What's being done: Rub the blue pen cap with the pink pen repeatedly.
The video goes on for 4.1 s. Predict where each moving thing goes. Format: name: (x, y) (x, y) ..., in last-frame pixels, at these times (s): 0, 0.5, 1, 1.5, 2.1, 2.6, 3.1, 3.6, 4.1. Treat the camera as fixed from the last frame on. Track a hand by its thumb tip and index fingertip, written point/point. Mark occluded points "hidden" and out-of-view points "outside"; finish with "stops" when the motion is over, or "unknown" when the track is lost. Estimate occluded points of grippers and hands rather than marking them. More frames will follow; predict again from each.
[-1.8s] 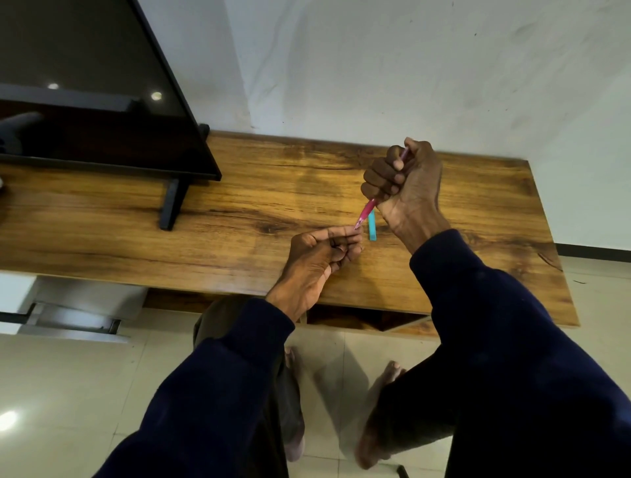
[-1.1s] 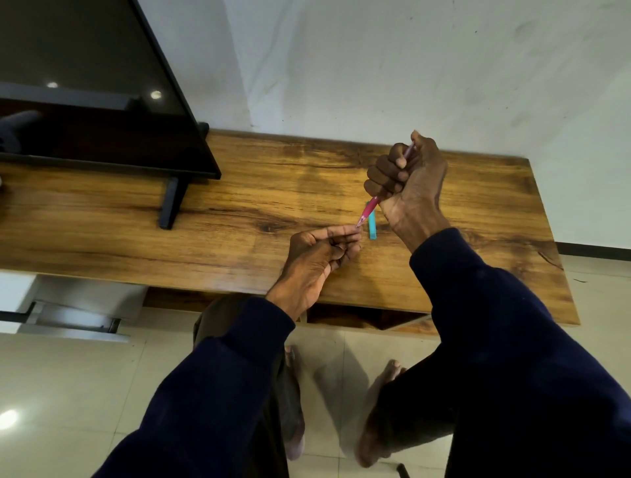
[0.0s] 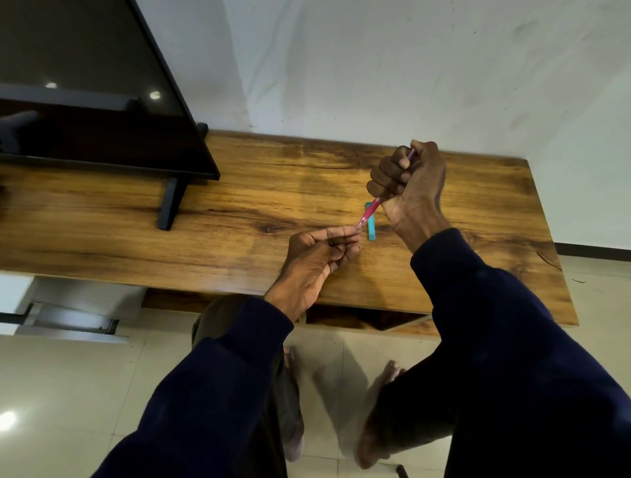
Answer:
right hand: (409, 146)/(407, 167) (406, 143)/(405, 164) (406, 138)/(400, 166) (401, 134)/(399, 166) (408, 138)/(405, 168) (405, 138)/(404, 168) (404, 140)/(403, 168) stops

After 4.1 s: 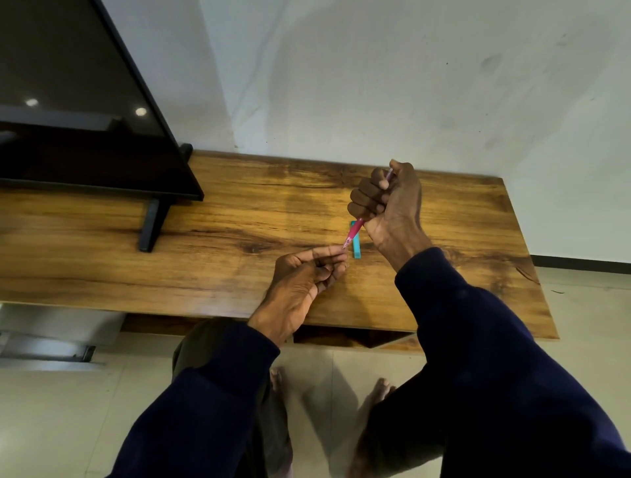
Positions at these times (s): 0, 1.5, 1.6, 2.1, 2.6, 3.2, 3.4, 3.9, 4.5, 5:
pink pen: (369, 209) (370, 203) (370, 205) (375, 201) (388, 185) (391, 170) (392, 174) (400, 183) (398, 189) (397, 191)
left hand: (332, 271)/(346, 250) (331, 272)/(346, 250) (333, 271)/(347, 250) (332, 268)/(349, 247) (341, 265)/(357, 243) (342, 271)/(358, 246) (342, 274)/(358, 247) (347, 277)/(365, 249) (351, 274)/(366, 247) (352, 273)/(365, 250)
right hand: (387, 166)/(387, 188) (388, 155)/(387, 184) (386, 162)/(388, 186) (395, 157)/(396, 182) (412, 126)/(419, 156) (416, 93)/(415, 147) (412, 104)/(422, 147) (428, 112)/(430, 156) (427, 125)/(432, 163) (422, 130)/(431, 166)

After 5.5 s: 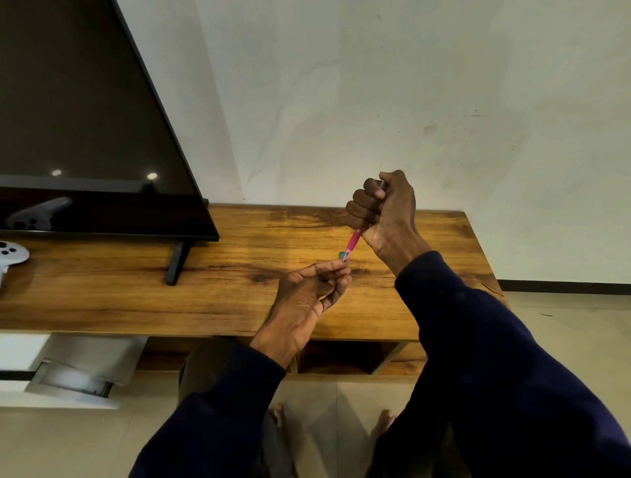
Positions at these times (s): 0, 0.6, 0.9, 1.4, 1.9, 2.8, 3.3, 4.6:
right hand: (378, 180)/(384, 199) (384, 166)/(382, 198) (375, 169)/(379, 194) (376, 166)/(379, 194) (375, 174)/(380, 195) (378, 175)/(381, 199) (379, 177)/(381, 202) (381, 187)/(385, 207)

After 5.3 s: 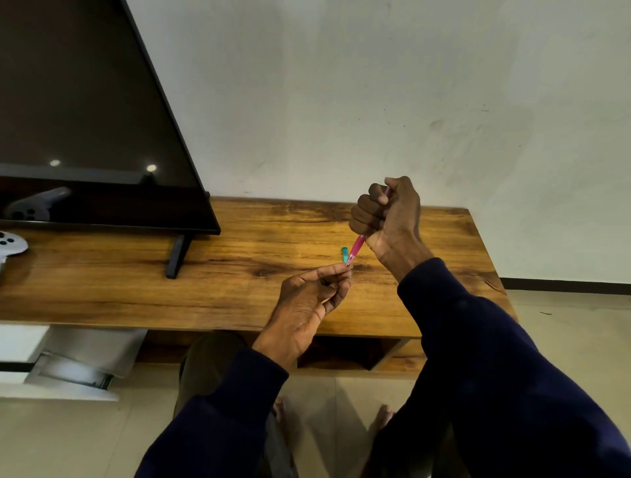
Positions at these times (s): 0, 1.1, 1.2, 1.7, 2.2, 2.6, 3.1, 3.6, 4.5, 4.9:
pink pen: (369, 225) (375, 224) (375, 222) (377, 209) (372, 203) (355, 195) (366, 195) (369, 204) stops
left hand: (339, 287)/(349, 269) (345, 296)/(356, 274) (345, 293)/(356, 272) (344, 284)/(358, 263) (339, 282)/(355, 258) (335, 263)/(344, 256) (333, 260)/(351, 256) (334, 273)/(350, 259) (338, 286)/(353, 261) (336, 287)/(350, 261)
right hand: (383, 184)/(388, 205) (386, 180)/(394, 200) (386, 176)/(394, 198) (389, 156)/(394, 184) (383, 153)/(392, 175) (368, 134)/(353, 166) (386, 133)/(356, 170) (377, 149)/(373, 186) (377, 150)/(370, 184) (375, 155)/(372, 185)

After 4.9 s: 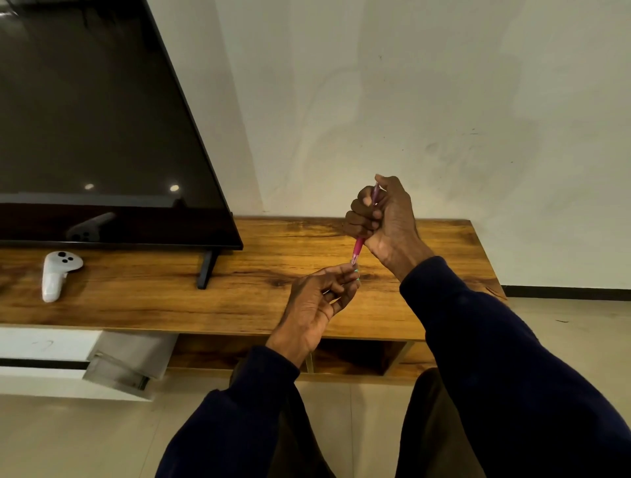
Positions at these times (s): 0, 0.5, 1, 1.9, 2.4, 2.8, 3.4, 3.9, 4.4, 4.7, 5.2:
pink pen: (366, 224) (366, 222) (365, 221) (369, 219) (369, 218) (370, 218) (375, 220) (375, 223) (381, 226) (385, 224) (396, 224)
left hand: (342, 291)/(354, 269) (341, 294)/(353, 269) (342, 294)/(356, 268) (344, 293)/(356, 265) (343, 293)/(355, 266) (344, 296)/(355, 268) (347, 298)/(359, 270) (350, 298)/(363, 273) (350, 300)/(364, 276) (355, 302)/(371, 275) (360, 306)/(378, 277)
right hand: (371, 180)/(368, 206) (371, 177)/(367, 204) (369, 175)/(366, 202) (376, 178)/(376, 200) (381, 171)/(378, 200) (378, 168)/(376, 201) (384, 168)/(383, 202) (383, 172)/(380, 205) (389, 180)/(389, 206) (393, 177)/(396, 205) (408, 172)/(410, 202)

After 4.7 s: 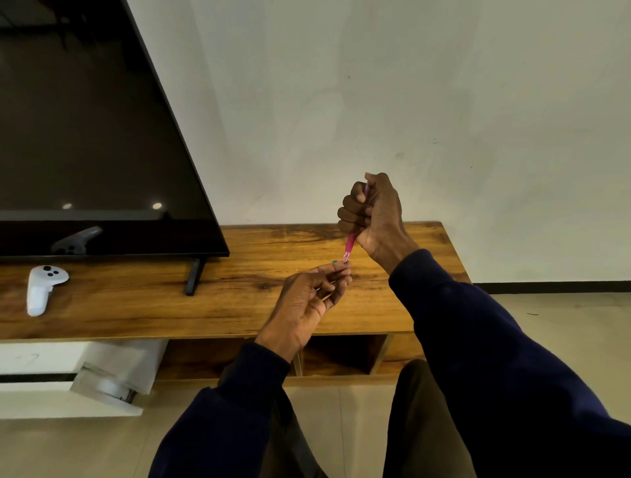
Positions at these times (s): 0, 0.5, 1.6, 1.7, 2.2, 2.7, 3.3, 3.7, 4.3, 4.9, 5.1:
pink pen: (357, 222) (366, 220) (341, 216) (340, 215) (338, 221) (338, 223) (339, 230) stops
left hand: (334, 292)/(348, 268) (338, 295)/(353, 268) (323, 293)/(336, 264) (322, 293)/(335, 264) (320, 293)/(332, 263) (319, 296)/(331, 268) (321, 300)/(333, 273) stops
right hand: (362, 181)/(365, 204) (374, 175)/(375, 200) (345, 172)/(347, 200) (344, 171)/(345, 200) (343, 180)/(345, 202) (343, 181)/(344, 206) (342, 190)/(345, 211) stops

